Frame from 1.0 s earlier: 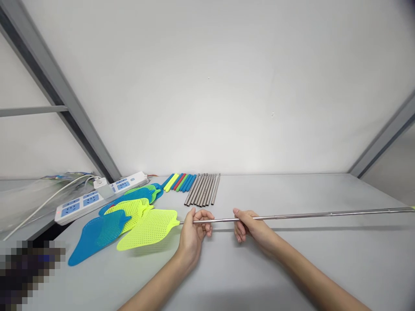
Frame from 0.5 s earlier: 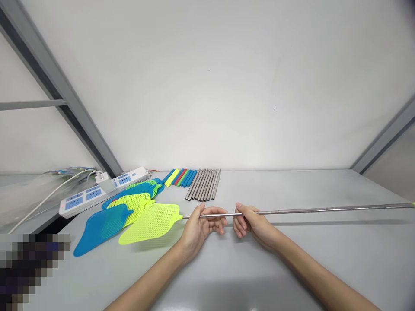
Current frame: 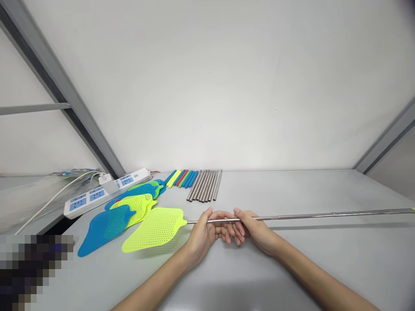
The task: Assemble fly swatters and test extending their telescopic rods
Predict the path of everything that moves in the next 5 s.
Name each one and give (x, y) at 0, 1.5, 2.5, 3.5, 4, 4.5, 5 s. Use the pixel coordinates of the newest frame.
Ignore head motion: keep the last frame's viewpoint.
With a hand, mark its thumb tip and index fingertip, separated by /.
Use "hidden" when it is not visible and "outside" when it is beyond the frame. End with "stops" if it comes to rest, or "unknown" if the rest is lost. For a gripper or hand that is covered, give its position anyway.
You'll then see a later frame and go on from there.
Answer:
neon yellow telescopic fly swatter: (271, 218) (272, 214) (282, 224) (287, 219) (279, 217) (280, 216) (284, 210)
left hand: (214, 208)/(234, 219) (183, 203)/(201, 208) (204, 213)/(226, 219) (205, 210)/(224, 215) (196, 206)/(214, 210) (194, 206)/(212, 209) (203, 207)/(220, 207)
right hand: (237, 209)/(243, 235) (240, 203)/(248, 225) (238, 212)/(242, 238) (236, 208)/(248, 229) (256, 198)/(258, 217) (243, 204)/(243, 228) (246, 203)/(249, 225)

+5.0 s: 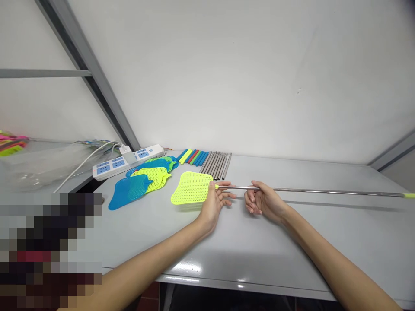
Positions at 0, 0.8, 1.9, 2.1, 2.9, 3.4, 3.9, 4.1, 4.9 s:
neon yellow telescopic fly swatter: (290, 190) (292, 198) (265, 181) (266, 180) (277, 184) (269, 187) (277, 190) (273, 190) (273, 195)
left hand: (214, 181)/(229, 183) (219, 183)/(234, 188) (203, 176)/(214, 180) (201, 176)/(211, 180) (201, 183)/(214, 186) (200, 181)/(214, 186) (203, 184)/(216, 188) (201, 184)/(216, 188) (206, 186)/(221, 190)
right hand: (254, 182)/(255, 200) (248, 185)/(243, 206) (267, 172)/(270, 186) (269, 172)/(271, 186) (264, 178)/(265, 192) (262, 179)/(265, 194) (259, 181)/(262, 197) (259, 181)/(261, 198) (256, 185)/(255, 202)

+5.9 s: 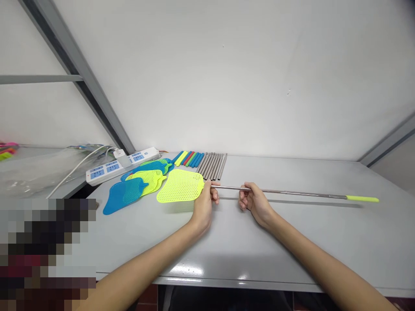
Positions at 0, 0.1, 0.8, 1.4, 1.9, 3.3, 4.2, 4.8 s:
neon yellow telescopic fly swatter: (266, 191) (268, 191) (280, 189) (281, 191) (280, 197) (272, 192) (281, 204) (277, 202)
left hand: (210, 181)/(219, 185) (212, 181)/(220, 185) (202, 180)/(216, 187) (216, 186)/(219, 206) (217, 188)/(219, 208) (220, 189)/(228, 207) (209, 183)/(222, 194) (214, 188)/(232, 195)
right hand: (246, 183)/(245, 195) (246, 183)/(245, 194) (249, 179)/(249, 188) (248, 184)/(248, 204) (244, 187)/(244, 208) (240, 187)/(252, 201) (241, 190)/(243, 213) (240, 190)/(242, 212)

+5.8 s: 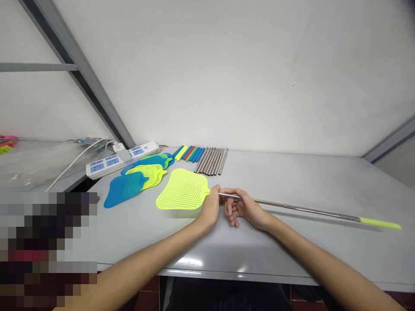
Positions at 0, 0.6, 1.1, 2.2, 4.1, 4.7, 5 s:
neon yellow telescopic fly swatter: (275, 204) (279, 198) (262, 196) (284, 196) (277, 201) (258, 181) (260, 182)
left hand: (220, 185)/(236, 189) (217, 179)/(236, 184) (205, 179)/(215, 172) (212, 181)/(227, 178) (216, 184)/(231, 183) (205, 178)/(218, 178) (215, 179)/(225, 180)
right hand: (237, 188)/(231, 213) (237, 185)/(226, 199) (237, 184)/(240, 205) (243, 183)/(243, 203) (240, 183)/(241, 200) (259, 173)/(263, 185) (261, 174)/(264, 187)

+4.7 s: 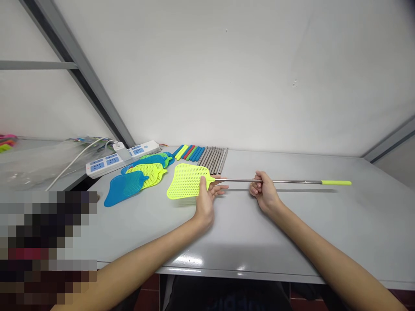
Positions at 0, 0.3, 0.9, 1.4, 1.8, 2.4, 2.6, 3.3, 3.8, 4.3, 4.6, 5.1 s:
neon yellow telescopic fly swatter: (258, 181) (259, 181) (261, 180) (272, 183) (273, 184) (269, 183) (267, 182) (259, 177) (258, 183) (263, 188) stops
left hand: (205, 177)/(218, 177) (215, 178)/(225, 179) (233, 188)/(243, 193) (205, 170)/(214, 175) (212, 175)/(217, 181) (213, 177)/(223, 180) (213, 177)/(222, 180) (211, 173)/(221, 177) (209, 178)/(218, 185) (210, 178)/(220, 186) (211, 178)/(219, 186) (214, 179)/(220, 185)
right hand: (258, 173)/(262, 184) (260, 173)/(264, 186) (259, 172)/(264, 186) (258, 174)/(263, 188) (261, 176)/(265, 190) (254, 174)/(258, 189) (254, 174)/(259, 188) (270, 169)/(274, 183) (269, 175)/(273, 189) (271, 180)/(271, 193) stops

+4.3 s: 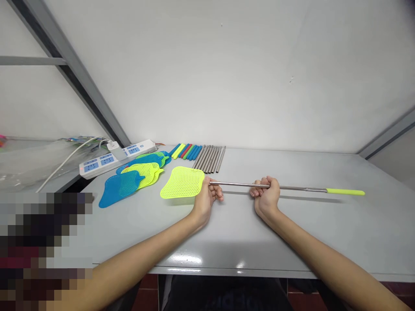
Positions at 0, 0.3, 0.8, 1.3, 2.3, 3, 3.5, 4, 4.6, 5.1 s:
neon yellow telescopic fly swatter: (261, 186) (260, 186) (259, 187) (258, 187) (254, 180) (231, 178) (245, 185) (244, 187) (242, 189) (242, 189)
left hand: (207, 176)/(217, 184) (208, 177)/(216, 184) (211, 177)/(217, 184) (210, 178)/(217, 183) (208, 176)/(214, 181) (182, 170)/(193, 166) (194, 182)/(196, 183) (194, 184)/(197, 186) stops
right hand: (268, 177)/(269, 191) (267, 177)/(268, 191) (265, 178)/(266, 191) (265, 177)/(264, 191) (259, 173)/(262, 185) (268, 171)/(271, 180) (278, 173)/(279, 186) (277, 175)/(277, 187) (272, 177)/(273, 190) (271, 178)/(272, 190)

